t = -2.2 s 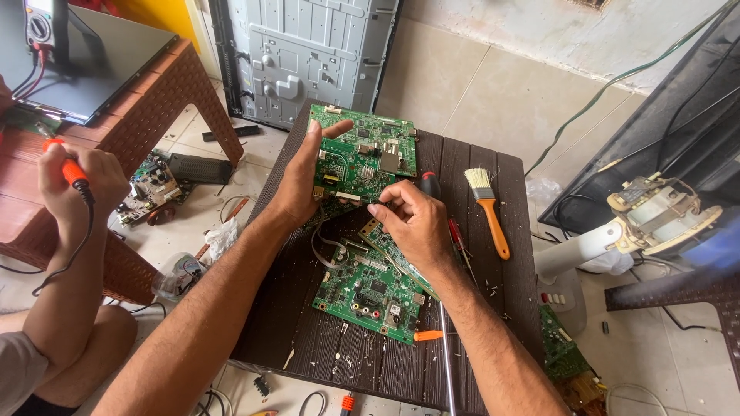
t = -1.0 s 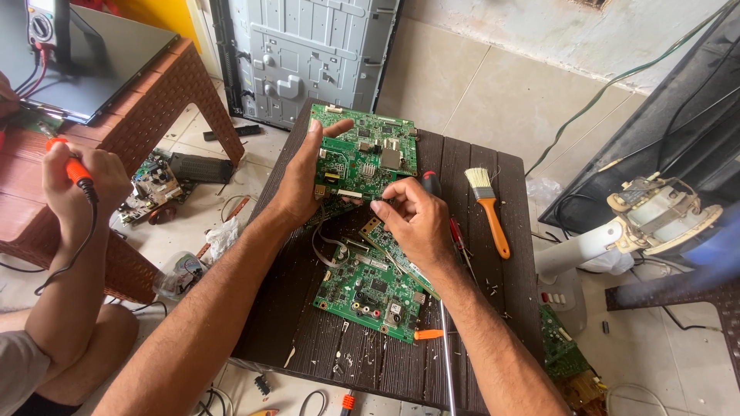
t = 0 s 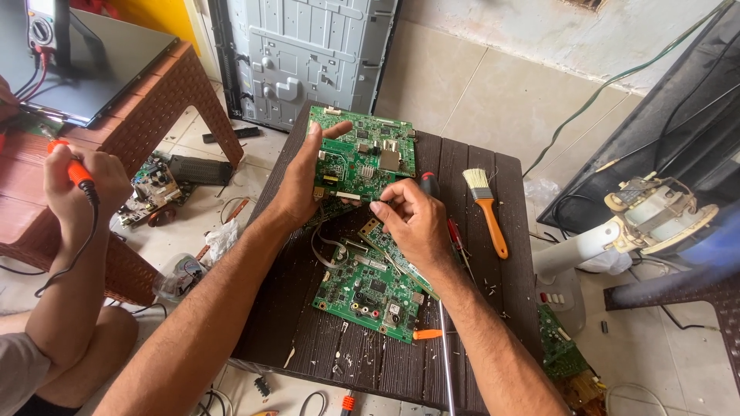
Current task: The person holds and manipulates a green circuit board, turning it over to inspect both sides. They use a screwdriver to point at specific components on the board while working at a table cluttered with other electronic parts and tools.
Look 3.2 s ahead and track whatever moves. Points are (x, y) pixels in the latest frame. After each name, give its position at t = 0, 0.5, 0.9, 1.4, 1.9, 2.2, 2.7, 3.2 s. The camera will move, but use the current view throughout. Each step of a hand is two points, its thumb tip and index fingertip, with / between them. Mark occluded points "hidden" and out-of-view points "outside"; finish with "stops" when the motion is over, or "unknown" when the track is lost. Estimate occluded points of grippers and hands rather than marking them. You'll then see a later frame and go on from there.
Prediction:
left hand: (308, 124)/(349, 121) (302, 124)/(342, 120) (306, 122)/(346, 120) (301, 122)/(342, 120) (299, 116)/(341, 115) stops

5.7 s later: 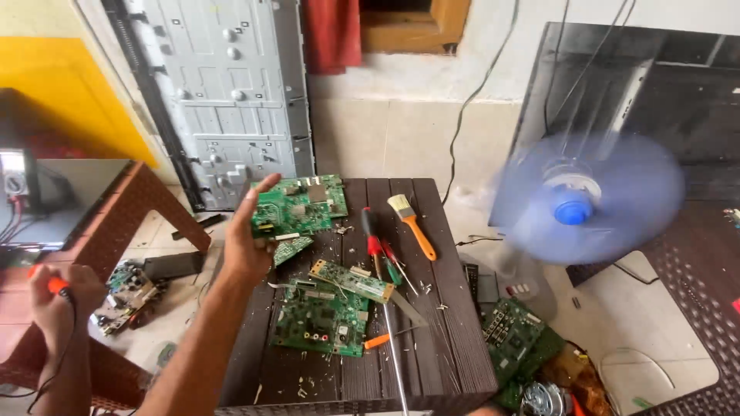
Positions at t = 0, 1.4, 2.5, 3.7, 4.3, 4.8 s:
small green circuit board with metal tuner box: (289, 213) (309, 235) (328, 235) (335, 236) stops
left hand: (251, 185)/(268, 167) (291, 204)/(306, 187) (314, 233)/(309, 199) (320, 241)/(323, 223) (322, 244)/(325, 230) (320, 241)/(324, 222)

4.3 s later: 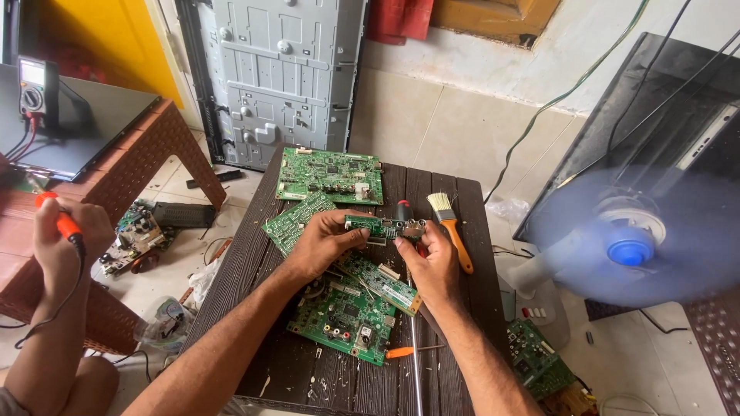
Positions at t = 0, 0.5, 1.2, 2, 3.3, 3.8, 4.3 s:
left hand: (367, 233)/(372, 218) (366, 229)/(372, 209) (363, 213)/(373, 205) (370, 221)/(378, 218) stops
right hand: (400, 242)/(405, 234) (400, 242)/(406, 229) (402, 234)/(411, 220) (407, 241)/(416, 228) (408, 235)/(417, 218) stops

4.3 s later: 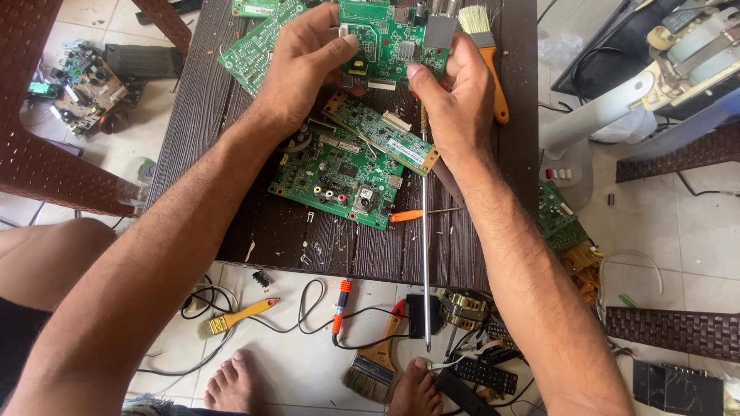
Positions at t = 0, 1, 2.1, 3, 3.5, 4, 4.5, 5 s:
small green circuit board with metal tuner box: (388, 46) (391, 47) (371, 35) stops
left hand: (355, 41)/(371, 23) (355, 31)/(373, 30) (330, 11)/(347, 7) (333, 16)/(345, 18) (330, 14)/(344, 19) stops
right hand: (413, 72)/(423, 46) (417, 74)/(424, 46) (400, 92)/(435, 2) (400, 82)/(408, 33) (398, 86)/(407, 35) stops

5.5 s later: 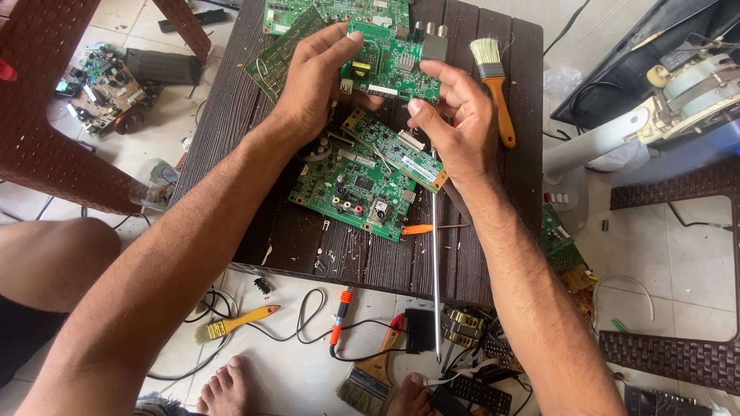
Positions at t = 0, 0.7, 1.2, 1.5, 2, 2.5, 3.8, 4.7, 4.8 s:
left hand: (356, 38)/(375, 41) (355, 41)/(375, 15) (356, 42)/(375, 12) (357, 43)/(373, 10) (358, 45)/(374, 10) (360, 44)/(374, 11) (360, 45)/(377, 19) stops

